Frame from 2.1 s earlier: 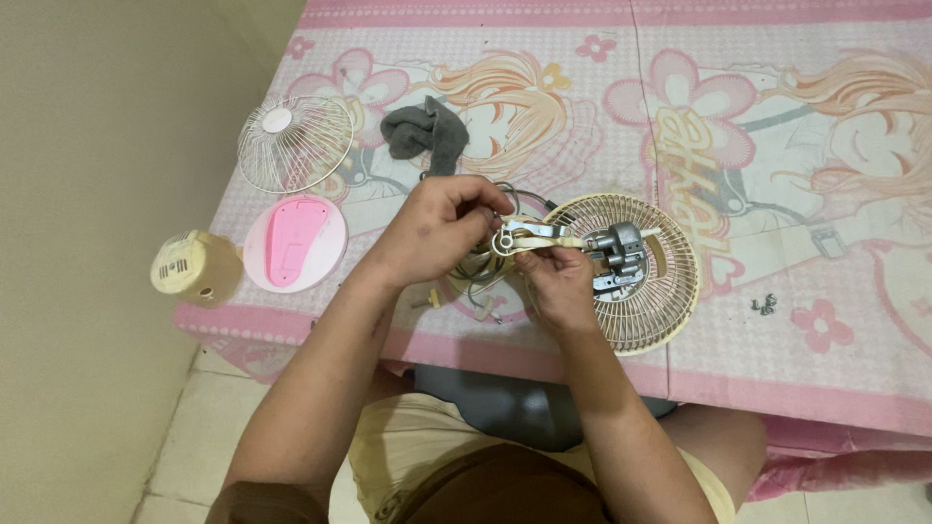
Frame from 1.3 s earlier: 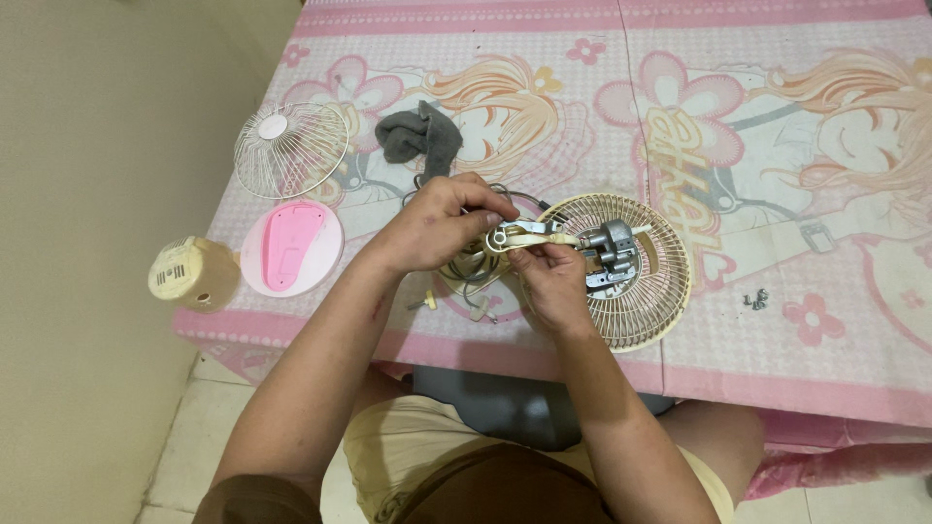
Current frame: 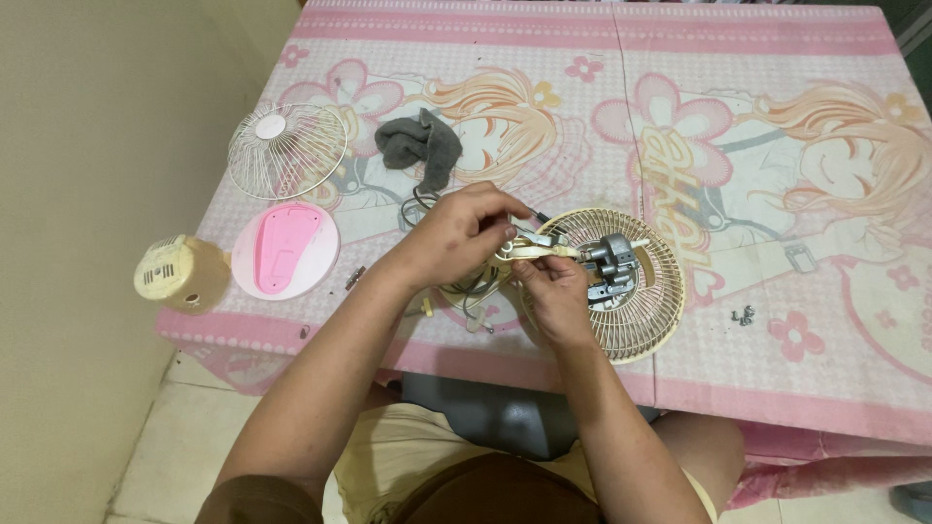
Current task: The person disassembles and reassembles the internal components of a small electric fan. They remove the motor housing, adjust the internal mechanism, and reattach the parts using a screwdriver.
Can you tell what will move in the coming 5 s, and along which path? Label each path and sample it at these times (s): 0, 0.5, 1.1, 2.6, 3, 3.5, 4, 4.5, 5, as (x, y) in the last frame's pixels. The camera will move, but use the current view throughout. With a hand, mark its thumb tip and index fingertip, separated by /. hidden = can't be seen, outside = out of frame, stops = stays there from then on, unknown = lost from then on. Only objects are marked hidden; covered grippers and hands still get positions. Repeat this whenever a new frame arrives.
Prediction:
left hand: (508, 235)/(525, 216) (509, 240)/(513, 233) (493, 238)/(508, 232) (498, 246)/(509, 234) (498, 243)/(503, 234) (500, 241)/(511, 229) (509, 255)/(514, 221) (421, 316)/(417, 300) (458, 338)/(459, 327)
right hand: (517, 262)/(514, 249) (514, 265)/(511, 249) (532, 257)/(516, 248) (518, 262)/(512, 244) (523, 261)/(519, 243) (524, 256)/(513, 243) (522, 278)/(505, 264) (498, 356)/(496, 340) (517, 334)/(514, 318)

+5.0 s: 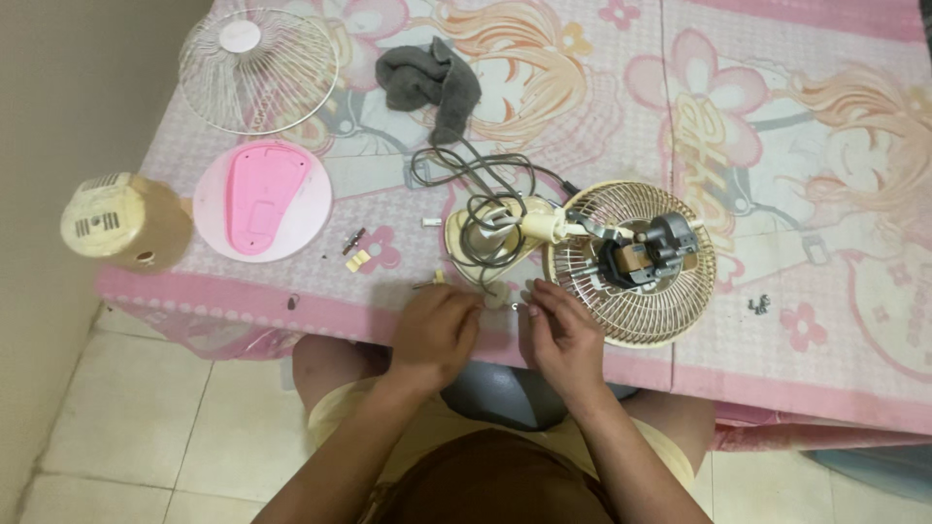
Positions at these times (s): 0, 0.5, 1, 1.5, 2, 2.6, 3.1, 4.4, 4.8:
small cream fan with exposed motor and rear grille: (612, 256) (612, 256) (620, 241) (610, 242) (622, 210) (623, 211) (606, 230) stops
purple-handled screwdriver: hidden hidden hidden hidden hidden (551, 258) (507, 266) (476, 222) (479, 229)
left hand: (477, 313)/(479, 302) (547, 298)/(557, 270) (528, 292)/(536, 271) (550, 308)/(560, 294) (604, 288)/(605, 258) (556, 308)/(559, 302) (486, 289)/(492, 276) (544, 226)/(543, 181) (535, 240)/(528, 195)
right hand: (534, 309)/(532, 293) (565, 313)/(561, 296) (613, 246)/(720, 200) (634, 220)/(679, 201) (656, 174)/(691, 156) (657, 178)/(695, 161) (635, 202)/(676, 188) (560, 229)/(551, 203) (549, 226)/(545, 196)

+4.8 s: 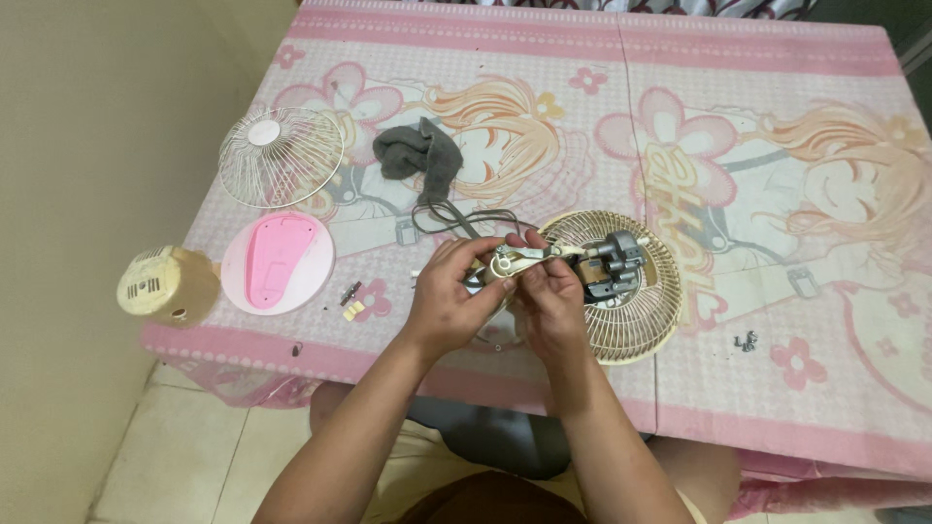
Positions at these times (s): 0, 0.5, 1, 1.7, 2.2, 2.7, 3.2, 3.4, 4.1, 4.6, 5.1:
purple-handled screwdriver: (454, 275) (461, 254) (458, 245) (463, 237) (482, 194) (512, 180) (531, 185) (533, 187) (524, 177) (527, 181) (535, 185)
left hand: (507, 284)/(499, 243) (501, 261)/(491, 247) (494, 252)/(505, 254) (498, 251)/(503, 251) (496, 167)/(518, 127) (522, 144)/(535, 127) (550, 154)/(567, 139) (554, 154)/(574, 140) (538, 136)/(560, 124) (546, 145)/(565, 129) (565, 160)/(571, 133)
right hand: (534, 272)/(531, 243) (521, 274)/(513, 257) (522, 272)/(517, 256) (525, 266)/(517, 253) (525, 269)/(518, 255) (526, 270)/(518, 258) (525, 270)/(518, 258) (526, 270)/(517, 259) (528, 270)/(519, 258) (528, 270)/(519, 259) (525, 268)/(519, 269)

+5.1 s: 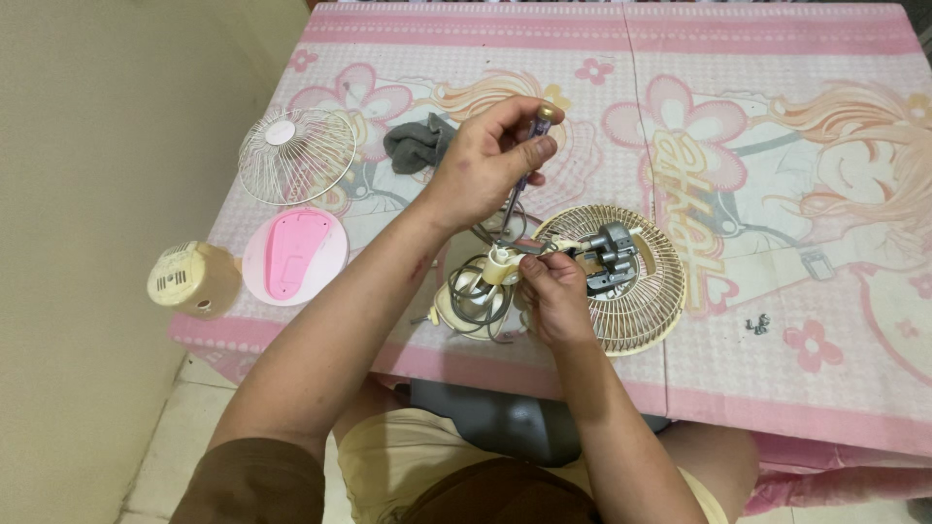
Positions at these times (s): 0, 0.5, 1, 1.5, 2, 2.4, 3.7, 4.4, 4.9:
purple-handled screwdriver: (526, 169) (526, 175) (518, 175) (509, 173) (515, 174) (509, 168) (500, 172) (456, 217) (428, 228)
left hand: (554, 142)/(560, 115) (559, 149)/(556, 115) (553, 130)/(556, 109) (538, 127)/(532, 104) (545, 124)/(553, 106) (516, 106)/(537, 95) (517, 87)/(514, 128) (457, 228)/(473, 216) (447, 245)/(469, 222)
right hand: (526, 256)/(520, 257) (527, 255)/(521, 255) (526, 257)/(518, 252) (528, 257)/(520, 246) (529, 256)/(520, 247) (530, 256)/(521, 247) (529, 256)/(524, 258) (525, 264)/(529, 234) (538, 295)/(543, 273)

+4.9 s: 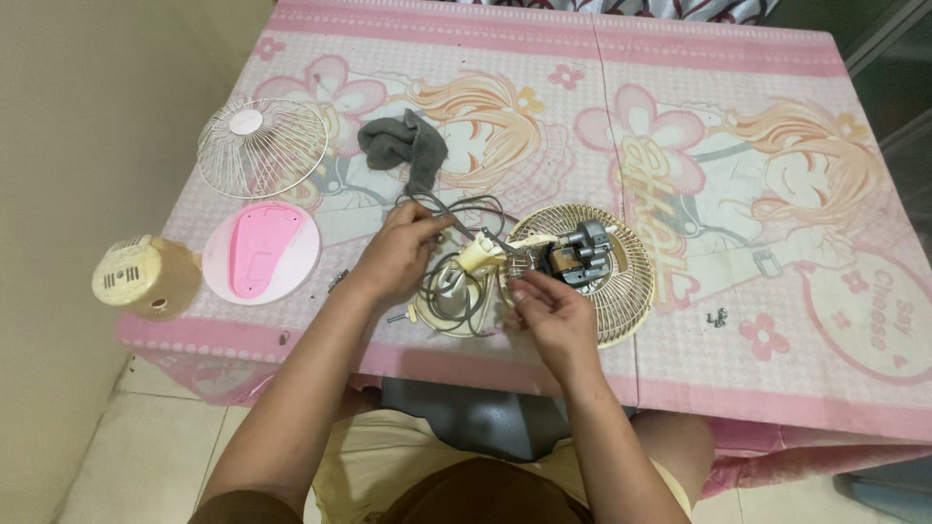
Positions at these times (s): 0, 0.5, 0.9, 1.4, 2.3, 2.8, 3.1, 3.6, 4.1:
left hand: (431, 243)/(452, 220) (478, 266)/(480, 229) (491, 234)/(502, 195) (496, 220)/(494, 188) (504, 245)/(507, 223) (511, 246)/(522, 209) (519, 224)/(521, 212) (515, 217)/(525, 214) (531, 249)/(528, 212)
right hand: (519, 294)/(523, 272) (578, 265)/(611, 239) (581, 258)/(605, 238) (580, 258)/(608, 238) (579, 256)/(603, 238) (579, 262)/(612, 242) (540, 279)/(561, 249) (530, 260)/(547, 245) (577, 251)/(579, 247)

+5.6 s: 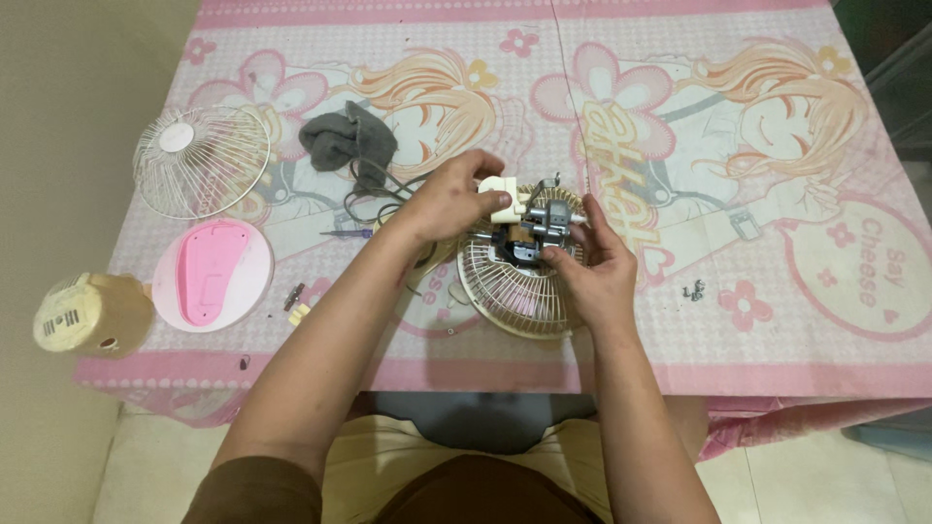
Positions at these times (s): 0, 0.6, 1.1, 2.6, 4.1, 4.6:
left hand: (508, 196)/(504, 168) (500, 198)/(509, 170) (501, 207)/(513, 187) (491, 214)/(506, 174) (503, 255)/(515, 196) (467, 233)/(476, 162)
right hand: (542, 251)/(592, 195) (543, 253)/(566, 202) (537, 258)/(562, 210) (544, 259)/(576, 202) (537, 257)/(553, 210) (528, 257)/(549, 204)

